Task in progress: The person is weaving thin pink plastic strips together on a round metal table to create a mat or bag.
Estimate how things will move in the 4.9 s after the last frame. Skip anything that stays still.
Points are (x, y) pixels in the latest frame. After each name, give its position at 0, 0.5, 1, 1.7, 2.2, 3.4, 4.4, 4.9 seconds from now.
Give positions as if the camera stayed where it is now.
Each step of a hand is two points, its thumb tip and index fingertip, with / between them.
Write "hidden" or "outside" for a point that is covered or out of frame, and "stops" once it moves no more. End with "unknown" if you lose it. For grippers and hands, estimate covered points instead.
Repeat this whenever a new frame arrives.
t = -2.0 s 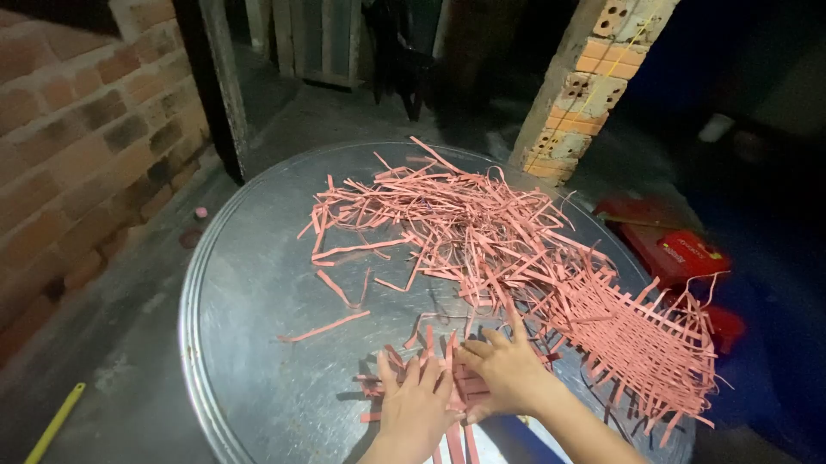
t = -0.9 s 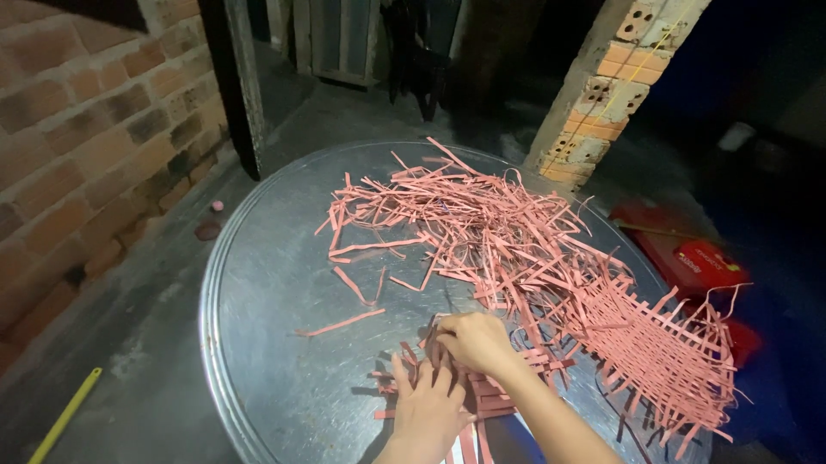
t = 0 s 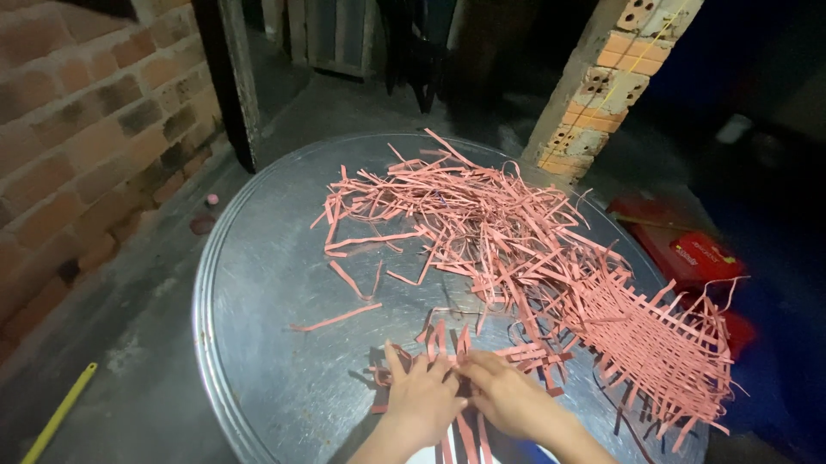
small pink woven piece: (458, 384) (452, 385) (452, 385) (453, 385) (452, 385) (453, 386) (456, 391) (452, 400)
left hand: (459, 408)/(451, 379) (438, 434)/(451, 376) (444, 435)/(456, 361) (442, 432)/(433, 377) (440, 435)/(435, 376) (441, 421)/(432, 375) (443, 419)/(438, 379) (466, 448)/(467, 414)
right hand: (474, 398)/(461, 366) (472, 424)/(461, 374) (471, 427)/(466, 389) (471, 426)/(460, 377) (471, 428)/(463, 382) (475, 420)/(459, 378) (487, 425)/(459, 379) (471, 453)/(454, 384)

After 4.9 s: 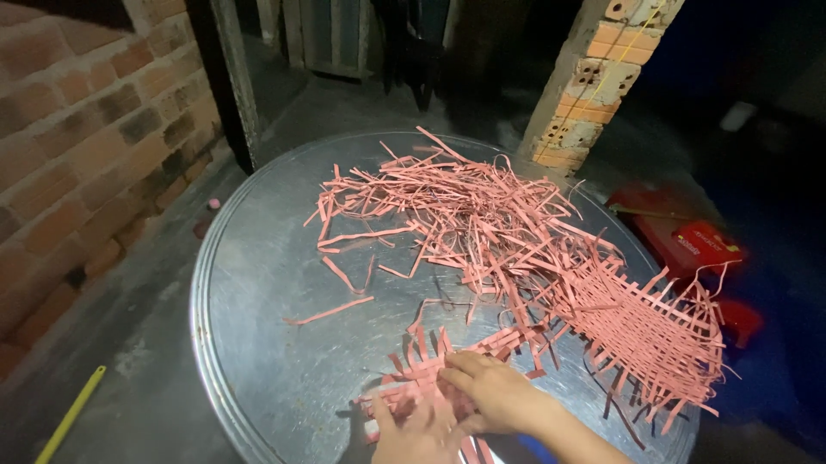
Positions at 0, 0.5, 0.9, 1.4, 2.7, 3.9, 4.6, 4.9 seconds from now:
small pink woven piece: (441, 387) (440, 393) (445, 404) (452, 406) (454, 394) stops
left hand: (456, 432)/(456, 399) (402, 346)/(392, 356) (396, 399)/(407, 402) (416, 399)/(424, 386) (413, 419)/(423, 402) (417, 402)/(422, 403) (426, 409)/(430, 385) (425, 408)/(430, 386)
right hand: (461, 437)/(444, 371) (463, 440)/(443, 372) (478, 450)/(445, 383) (497, 442)/(455, 393) (491, 440)/(480, 398) (488, 429)/(480, 406) (480, 430)/(473, 389) (471, 432)/(470, 373)

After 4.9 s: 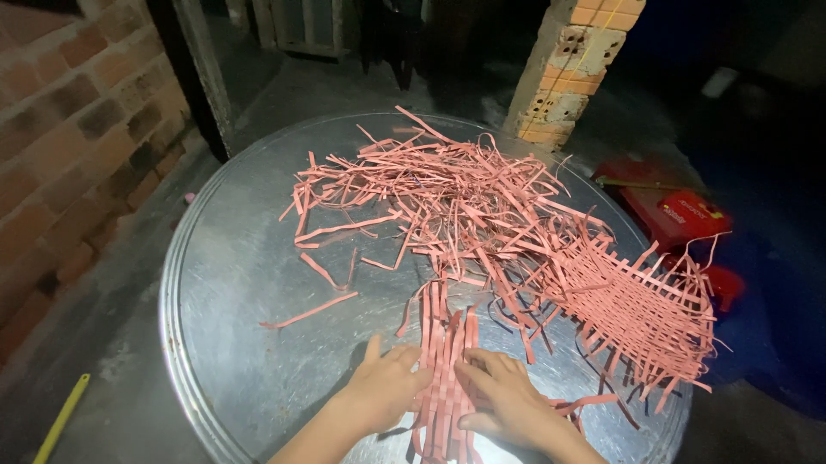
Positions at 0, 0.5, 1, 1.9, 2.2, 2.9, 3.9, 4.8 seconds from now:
left hand: (416, 406)/(420, 384) (414, 405)/(423, 383) (409, 392)/(423, 381) (406, 396)/(422, 378) (406, 400)/(422, 382) (408, 401)/(418, 385) (408, 403)/(417, 380) (445, 433)/(439, 377)
right hand: (464, 429)/(461, 367) (463, 427)/(460, 376) (477, 433)/(464, 375) (477, 427)/(476, 379) (477, 426)/(474, 383) (481, 421)/(475, 387) (481, 418)/(474, 391) (475, 423)/(472, 390)

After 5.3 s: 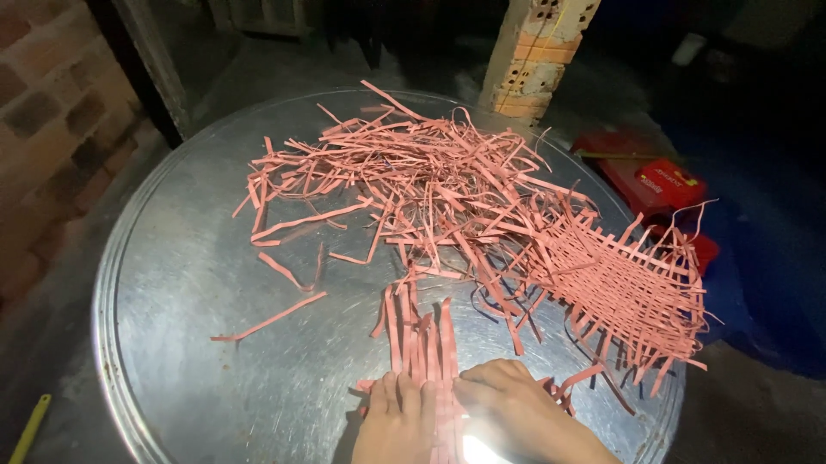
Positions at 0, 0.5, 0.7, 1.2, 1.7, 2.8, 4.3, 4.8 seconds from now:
small pink woven piece: (435, 397) (438, 395) (437, 393) (435, 393) (436, 394) (428, 408) (433, 415) (432, 416)
pink plastic strip: hidden hidden (489, 272) (497, 244) (387, 256) (436, 249) (455, 330) (470, 346)
left hand: (434, 426)/(422, 379) (433, 436)/(420, 382) (432, 424)/(421, 384) (421, 400)/(417, 385) (421, 397)/(421, 383) (424, 408)/(425, 407) (429, 440)/(438, 412) (441, 427)/(440, 411)
right hand: (470, 420)/(459, 395) (535, 286)/(532, 280) (497, 284)/(489, 277) (522, 247)/(520, 235) (412, 274)/(399, 252) (454, 273)/(453, 273) (457, 337)/(455, 342) (481, 344)/(467, 355)

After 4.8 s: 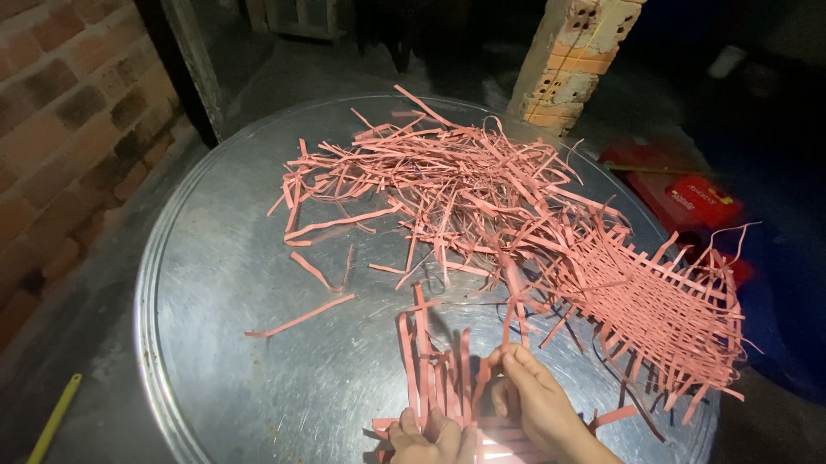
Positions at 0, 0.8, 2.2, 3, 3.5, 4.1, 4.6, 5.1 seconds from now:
pink plastic strip: (496, 358) (452, 398) (467, 408) (484, 408) (469, 409) (449, 403) (469, 395) (471, 381)
left hand: (461, 438)/(460, 422) (449, 450)/(460, 417) (458, 446)/(459, 416) (452, 442)/(457, 422) (438, 439)/(442, 417) (435, 439)/(434, 430) (442, 440)/(442, 419) (446, 437)/(450, 412)
right hand: (507, 357)/(492, 367) (482, 393)/(466, 384) (504, 411)/(505, 404) (528, 409)/(532, 405) (484, 407)/(477, 394) (462, 418)/(461, 402) (460, 412)/(463, 396) (464, 410)/(445, 382)

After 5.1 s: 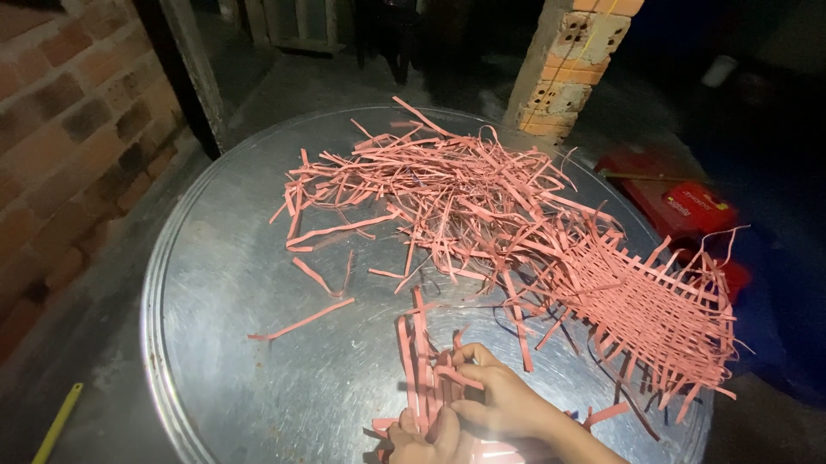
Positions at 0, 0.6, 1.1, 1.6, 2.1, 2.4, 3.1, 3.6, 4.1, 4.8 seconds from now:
pink plastic strip: (467, 382) (467, 375) (473, 394) (477, 386) (467, 392) (470, 387) (487, 395) (487, 411) (481, 402) (462, 393)
left hand: (445, 439)/(448, 414) (447, 446)/(450, 424) (447, 433)/(448, 420) (457, 440)/(452, 417) (455, 440)/(449, 412) (461, 443)/(456, 410) (462, 445)/(458, 404) (464, 439)/(446, 397) (464, 434)/(439, 397) (461, 440)/(462, 422)
right hand: (461, 410)/(442, 382) (460, 405)/(438, 376) (461, 413)/(462, 401) (464, 413)/(466, 403) (461, 413)/(461, 404) (463, 412)/(462, 403) (471, 415)/(473, 408) (478, 425)/(475, 415) (481, 421)/(472, 409) (473, 377)/(465, 375)

